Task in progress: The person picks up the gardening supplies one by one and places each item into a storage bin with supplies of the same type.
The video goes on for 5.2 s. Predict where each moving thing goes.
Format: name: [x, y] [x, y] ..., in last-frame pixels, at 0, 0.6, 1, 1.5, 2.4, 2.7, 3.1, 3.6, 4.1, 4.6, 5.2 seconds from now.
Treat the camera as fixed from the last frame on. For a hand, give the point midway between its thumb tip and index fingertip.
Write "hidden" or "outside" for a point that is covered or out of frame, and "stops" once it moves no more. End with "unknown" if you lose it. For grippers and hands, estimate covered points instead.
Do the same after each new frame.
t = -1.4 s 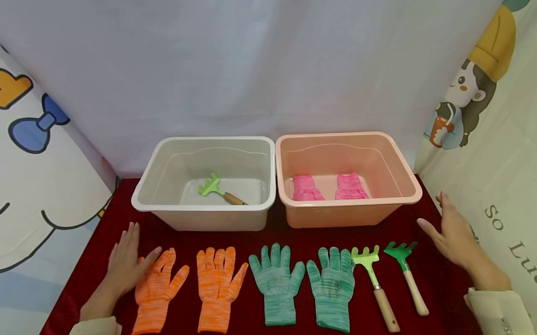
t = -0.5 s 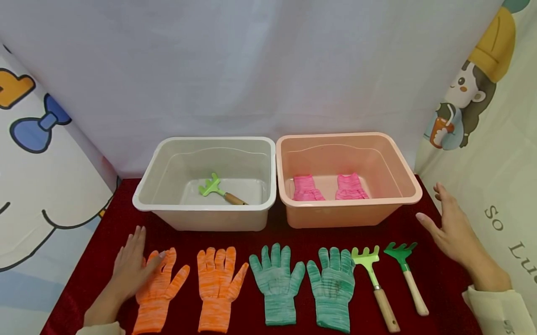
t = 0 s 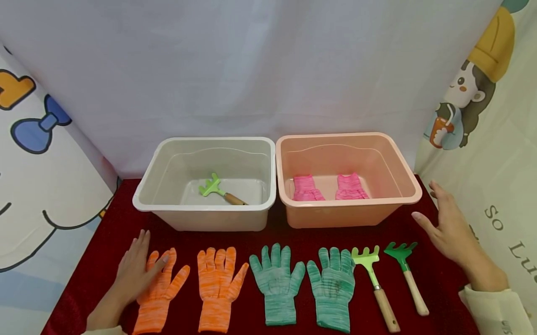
right hand: [410, 196] [404, 195] [398, 194] [394, 196] [395, 199] stops

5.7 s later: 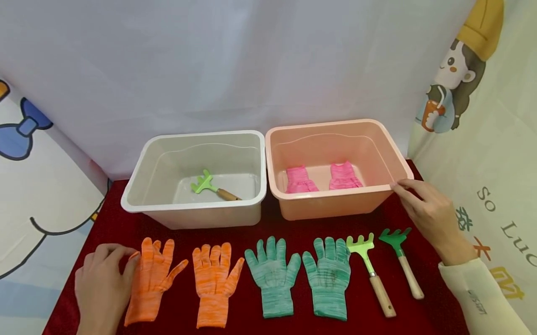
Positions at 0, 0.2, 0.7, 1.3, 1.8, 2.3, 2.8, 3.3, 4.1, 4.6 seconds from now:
orange knit glove: [151, 279] [151, 274] [164, 260] [184, 253] [197, 251] [212, 249] [225, 245] [234, 246] [256, 247] [274, 243]
left hand: [142, 252] [142, 251] [151, 246] [172, 238] [188, 230] [205, 228] [220, 228] [231, 227] [252, 226] [269, 225]

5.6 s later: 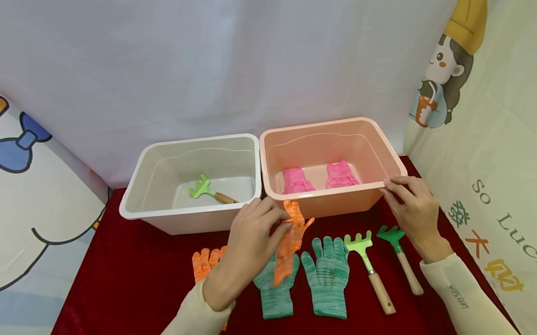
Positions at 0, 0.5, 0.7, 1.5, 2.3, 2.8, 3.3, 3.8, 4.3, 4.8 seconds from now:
orange knit glove: [289, 239] [294, 235] [297, 229] [298, 199] [292, 164] [289, 155] [287, 145] [300, 150] [297, 175] [297, 175]
left hand: [287, 220] [291, 211] [294, 203] [298, 173] [288, 138] [285, 124] [286, 120] [296, 123] [288, 146] [272, 166]

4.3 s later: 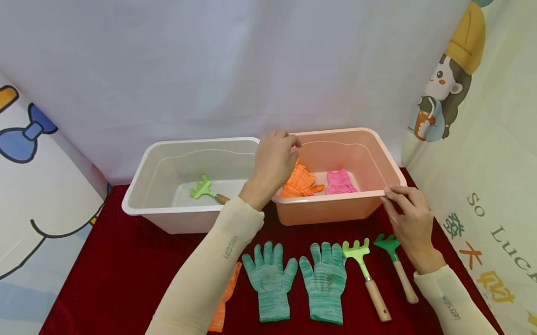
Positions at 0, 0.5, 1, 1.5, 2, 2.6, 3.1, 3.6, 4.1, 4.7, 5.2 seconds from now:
orange knit glove: [225, 296] [225, 296] [225, 296] [225, 296] [225, 296] [225, 296] [225, 296] [225, 296] [225, 296] [211, 280] [208, 282]
left hand: [293, 151] [277, 169] [255, 190] [228, 209] [207, 219] [197, 231] [197, 242] [198, 249] [200, 251] [199, 252] [196, 253]

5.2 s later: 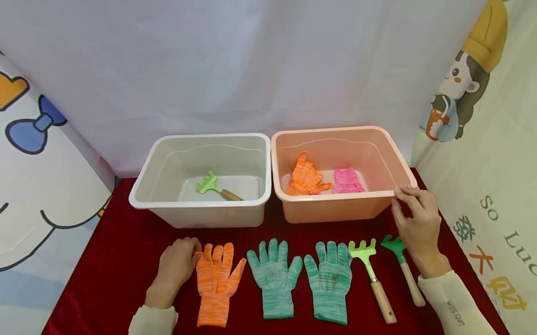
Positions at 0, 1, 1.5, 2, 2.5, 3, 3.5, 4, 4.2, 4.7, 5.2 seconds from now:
orange knit glove: [216, 283] [215, 283] [215, 279] [215, 275] [213, 267] [217, 259] [222, 254] [226, 248] [227, 246] [232, 244] [236, 242]
left hand: [201, 248] [199, 244] [201, 240] [205, 237] [207, 234] [211, 230] [214, 226] [219, 223] [221, 222] [223, 220] [227, 218]

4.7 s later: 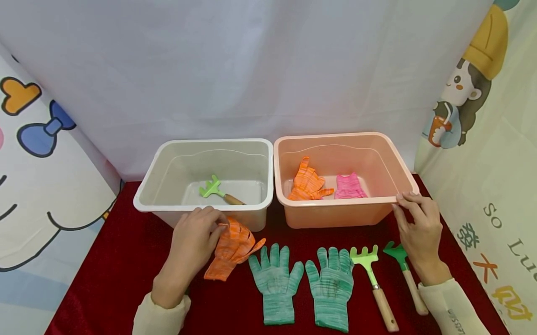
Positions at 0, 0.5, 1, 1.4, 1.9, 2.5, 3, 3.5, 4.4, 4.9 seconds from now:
orange knit glove: [233, 247] [237, 245] [245, 240] [250, 238] [255, 236] [263, 234] [269, 236] [275, 236] [289, 232] [295, 224]
left hand: [225, 223] [229, 222] [235, 217] [238, 215] [244, 212] [254, 210] [264, 210] [271, 209] [284, 202] [291, 195]

